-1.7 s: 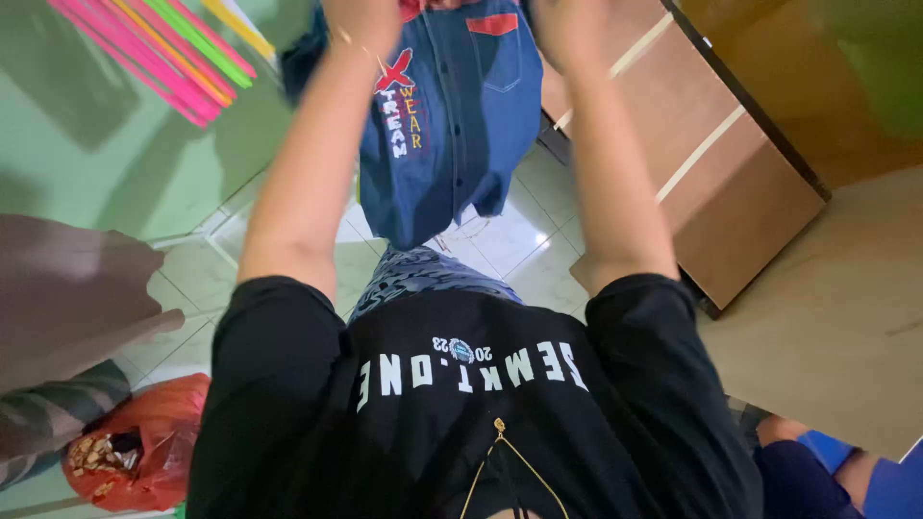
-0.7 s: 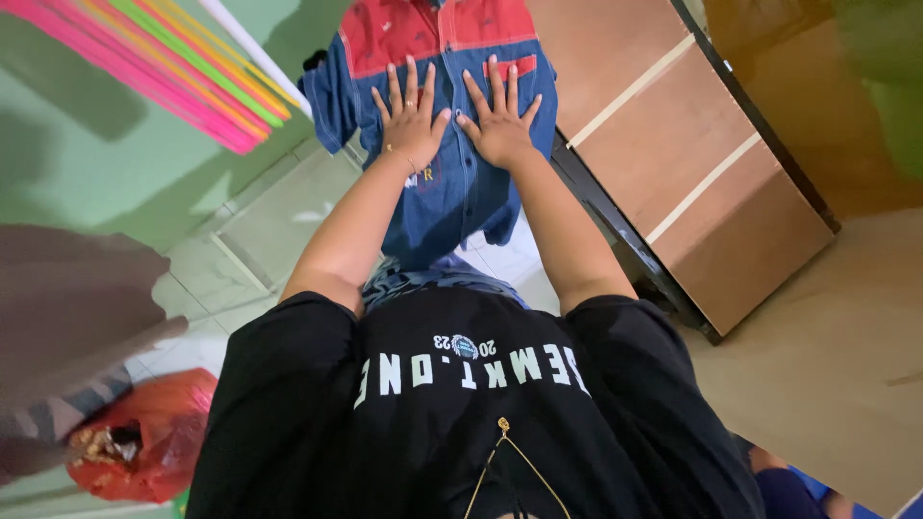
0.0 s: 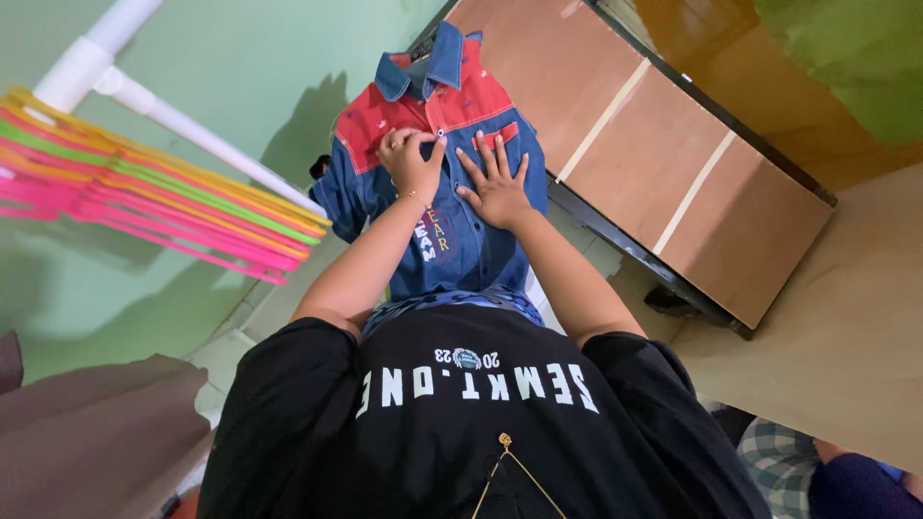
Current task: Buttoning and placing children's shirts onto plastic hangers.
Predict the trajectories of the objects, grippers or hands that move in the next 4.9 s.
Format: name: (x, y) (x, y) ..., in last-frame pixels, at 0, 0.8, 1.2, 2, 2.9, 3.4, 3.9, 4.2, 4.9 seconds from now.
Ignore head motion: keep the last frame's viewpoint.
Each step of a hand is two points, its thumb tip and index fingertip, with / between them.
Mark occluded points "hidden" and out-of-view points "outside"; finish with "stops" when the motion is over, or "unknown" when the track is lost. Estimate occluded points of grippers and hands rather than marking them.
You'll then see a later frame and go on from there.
left hand: (444, 139)/(433, 140) (440, 151)/(434, 146) (443, 153)/(435, 147) (444, 151)/(440, 145) (452, 148)/(446, 145) (475, 176)/(469, 175) (475, 196)/(465, 193) (469, 195)/(465, 197) (472, 197)/(471, 198)
right hand: (456, 191)/(457, 150) (441, 141)/(444, 129) (448, 152)/(451, 142) (451, 149)/(456, 145) (458, 177)/(466, 149) (482, 179)/(486, 175) (477, 195)/(478, 187) stops

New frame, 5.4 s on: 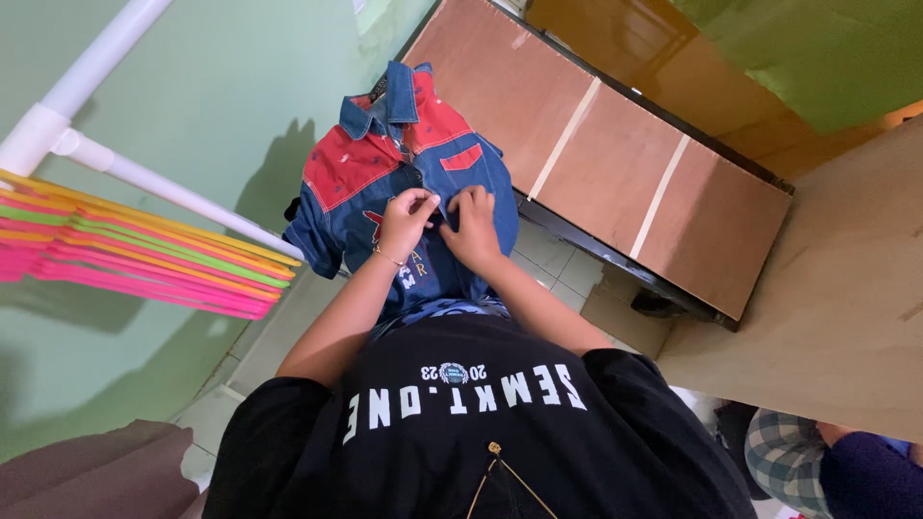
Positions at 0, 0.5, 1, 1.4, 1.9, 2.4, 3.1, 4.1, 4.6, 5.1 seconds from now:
left hand: (437, 198)/(437, 199) (453, 240)/(450, 242) (442, 256)/(434, 256) (436, 257)/(426, 255) (434, 257)/(427, 259) (435, 253)/(431, 254) (442, 254)/(437, 256) (440, 254)/(431, 253) (442, 255)/(436, 254) (443, 254)/(438, 252)
right hand: (445, 227)/(456, 207) (453, 235)/(464, 229) (450, 253)/(448, 240) (441, 255)/(443, 243) (439, 257)/(444, 246) (439, 251)/(442, 241) (447, 252)/(449, 242) stops

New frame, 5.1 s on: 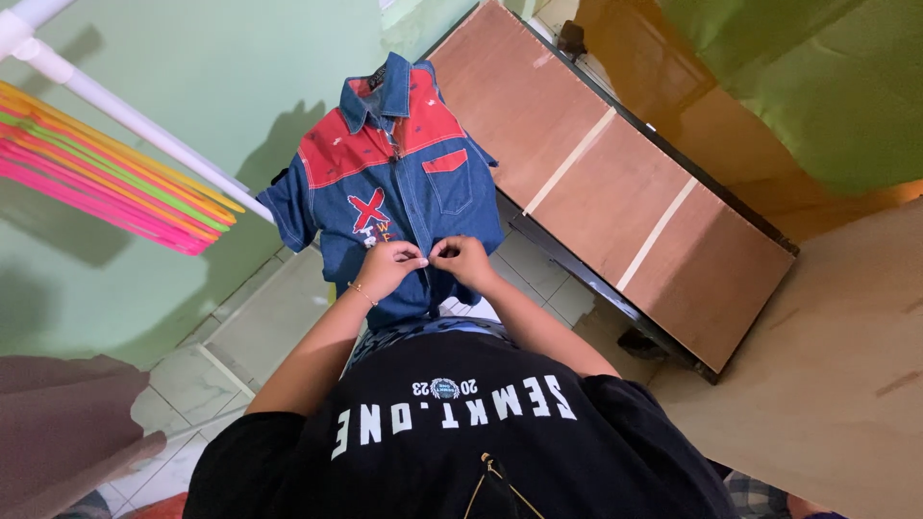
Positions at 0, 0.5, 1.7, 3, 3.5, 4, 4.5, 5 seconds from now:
blue and red denim child's shirt: (398, 189) (399, 188) (396, 183) (434, 173) (434, 177) (430, 188) (414, 198) (389, 205)
left hand: (426, 263)/(422, 261) (422, 255)/(423, 254) (445, 280)/(441, 273) (475, 259)/(471, 255) (470, 266)/(471, 266) (421, 260)/(425, 265) (398, 247)/(396, 247) (336, 234)/(333, 233)
right hand: (430, 260)/(433, 257) (425, 267)/(427, 265) (466, 231)/(470, 232) (483, 258)/(488, 258) (479, 259)/(480, 259) (525, 233)/(520, 236) (480, 234)/(488, 230) (417, 253)/(416, 218)

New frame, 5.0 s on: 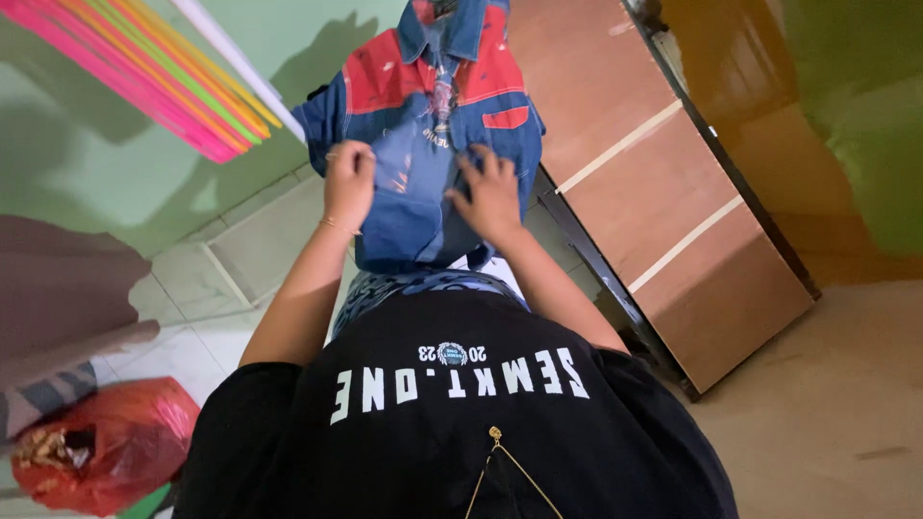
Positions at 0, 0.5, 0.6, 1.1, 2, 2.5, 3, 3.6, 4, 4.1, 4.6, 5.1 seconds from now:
blue and red denim child's shirt: (436, 137) (432, 137) (429, 136) (431, 142) (440, 138) (430, 139) (417, 133) (356, 140) stops
pink plastic hanger: hidden hidden hidden hidden hidden hidden hidden (213, 60) (195, 55) (181, 56) (154, 137) (330, 209)
left hand: (371, 155)/(368, 154) (287, 158)/(290, 150) (289, 156)/(292, 148) (321, 149)/(302, 130) (441, 162)/(418, 112) (398, 169)/(364, 130) (357, 185)/(361, 178) (281, 117)/(281, 106) (302, 105)/(300, 114) (300, 106)/(295, 114) (346, 176)/(337, 175) (428, 233)/(418, 221)
right hand: (452, 196)/(460, 158) (570, 128)/(591, 108) (563, 133)/(585, 109) (552, 144)/(580, 109) (448, 169)/(452, 129) (456, 163)/(462, 121) (455, 147)/(460, 110) (377, 146)/(369, 131) (377, 157)/(369, 145) (379, 158)/(370, 146) (370, 188)/(368, 164) (400, 231)/(395, 214)

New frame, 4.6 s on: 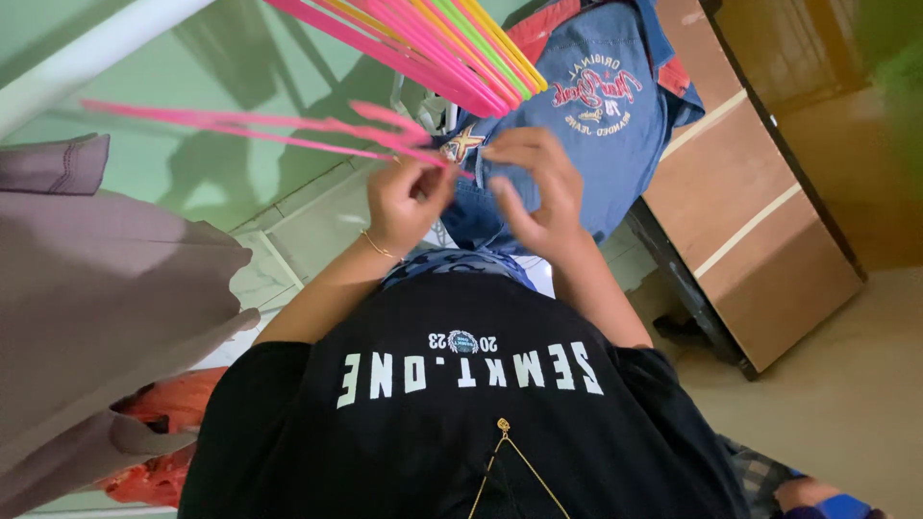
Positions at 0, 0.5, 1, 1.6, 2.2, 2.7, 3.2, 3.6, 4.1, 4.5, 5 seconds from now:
blue and red denim child's shirt: (570, 123) (570, 123) (570, 123) (640, 115) (673, 101) (701, 94) (733, 78) (749, 78) (697, 93) (665, 96) (716, 79)
pink plastic hanger: (288, 130) (438, 198) (651, 224) (686, 164) (645, 83) (601, 86) (610, 90) (619, 83) (605, 78) (621, 63) (635, 20)
left hand: (454, 166)/(445, 165) (521, 223)/(510, 212) (565, 219)/(568, 213) (522, 112)/(503, 64) (543, 75)/(538, 70) (578, 106)/(574, 97) (598, 114)/(598, 105) (594, 108)/(579, 120) (553, 84)/(571, 62) (541, 77)/(562, 57) (541, 63)/(553, 33)
right hand: (492, 175)/(494, 152) (521, 217)/(513, 201) (693, 208)/(668, 202) (745, 135)/(717, 147) (671, 71)/(672, 68) (607, 78)/(596, 82) (613, 77)/(601, 85) (630, 66)/(620, 64) (623, 75)/(613, 68) (654, 55)/(639, 39) (734, 16)/(727, 1)

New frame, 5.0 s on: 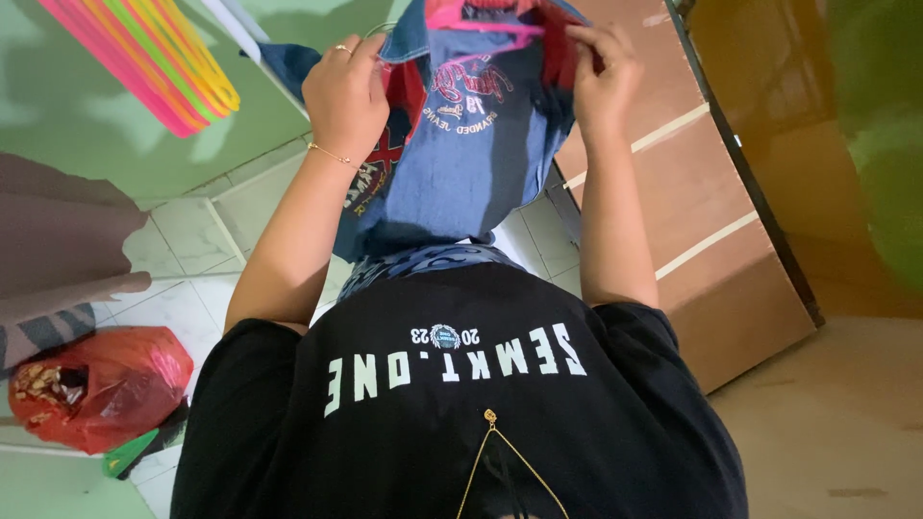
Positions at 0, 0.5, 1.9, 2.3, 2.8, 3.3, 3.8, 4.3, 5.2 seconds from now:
blue and red denim child's shirt: (454, 123) (467, 135) (437, 138) (436, 140) (441, 141) (439, 134) (444, 138) (448, 138) (441, 131)
pink plastic hanger: (476, 35) (471, 31) hidden hidden hidden hidden hidden (444, 46) (436, 28)
left hand: (373, 68)/(382, 37) (412, 69)/(420, 49) (452, 166)/(451, 140) (450, 152)/(448, 136) (459, 129)/(453, 117) (461, 133)/(460, 118) (474, 126)/(464, 123) (467, 134)/(460, 133) (456, 125)/(447, 126)
right hand: (583, 45)/(573, 28) (478, 94)/(475, 92) (463, 83)/(456, 72) (466, 136)/(474, 110) (502, 96)/(504, 91) (501, 97)/(502, 90) (506, 104)/(505, 98) (471, 130)/(475, 123) (465, 127)/(460, 121)

